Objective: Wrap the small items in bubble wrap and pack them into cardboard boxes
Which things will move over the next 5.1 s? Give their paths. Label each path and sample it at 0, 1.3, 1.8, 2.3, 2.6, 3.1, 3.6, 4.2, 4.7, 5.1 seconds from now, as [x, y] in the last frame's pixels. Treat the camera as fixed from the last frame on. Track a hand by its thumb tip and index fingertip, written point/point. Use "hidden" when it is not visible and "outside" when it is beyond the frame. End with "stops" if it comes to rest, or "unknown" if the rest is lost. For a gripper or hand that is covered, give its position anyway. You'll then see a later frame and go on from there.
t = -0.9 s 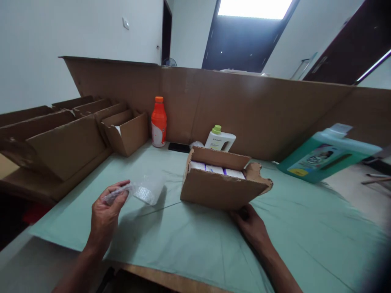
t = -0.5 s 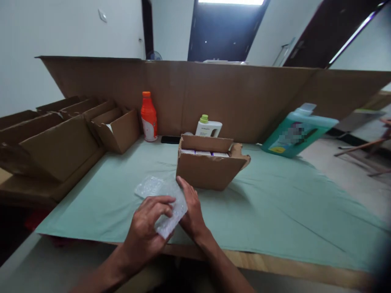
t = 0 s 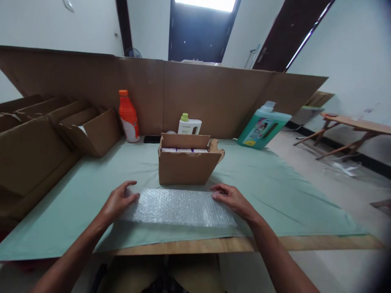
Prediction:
clear bubble wrap sheet: [176, 207] [182, 204] [186, 204] [186, 204] [190, 204] [187, 207] [191, 207] [169, 204] [165, 204] [164, 203]
small torn cardboard box holding white cartons: [186, 161] [186, 161] [173, 155] [178, 150] stops
left hand: [137, 194]/[134, 184] [160, 218]/[163, 200] [156, 168]/[155, 157] [160, 170]/[155, 157] [169, 214]/[173, 197] [148, 203]/[147, 200] [150, 198]/[151, 184] [154, 201]/[154, 186] [147, 203]/[148, 184] [144, 202]/[146, 183]
right hand: [212, 195]/[210, 192] [196, 206]/[192, 196] [187, 169]/[189, 162] [196, 169]/[197, 161] [184, 208]/[179, 196] [225, 196]/[228, 197] [226, 196]/[228, 187] [179, 202]/[177, 199] [177, 208]/[172, 204] [176, 208]/[170, 205]

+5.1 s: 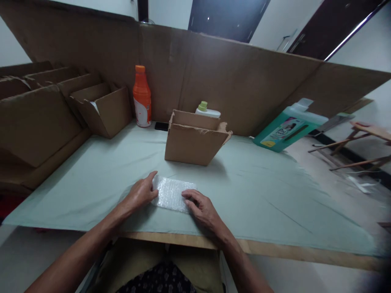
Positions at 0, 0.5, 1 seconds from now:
left hand: [153, 190]/[156, 171] [166, 201]/[172, 191] [154, 189]/[149, 187]
right hand: [187, 201]/[181, 198] [192, 187]/[190, 185] [193, 194]/[198, 199]

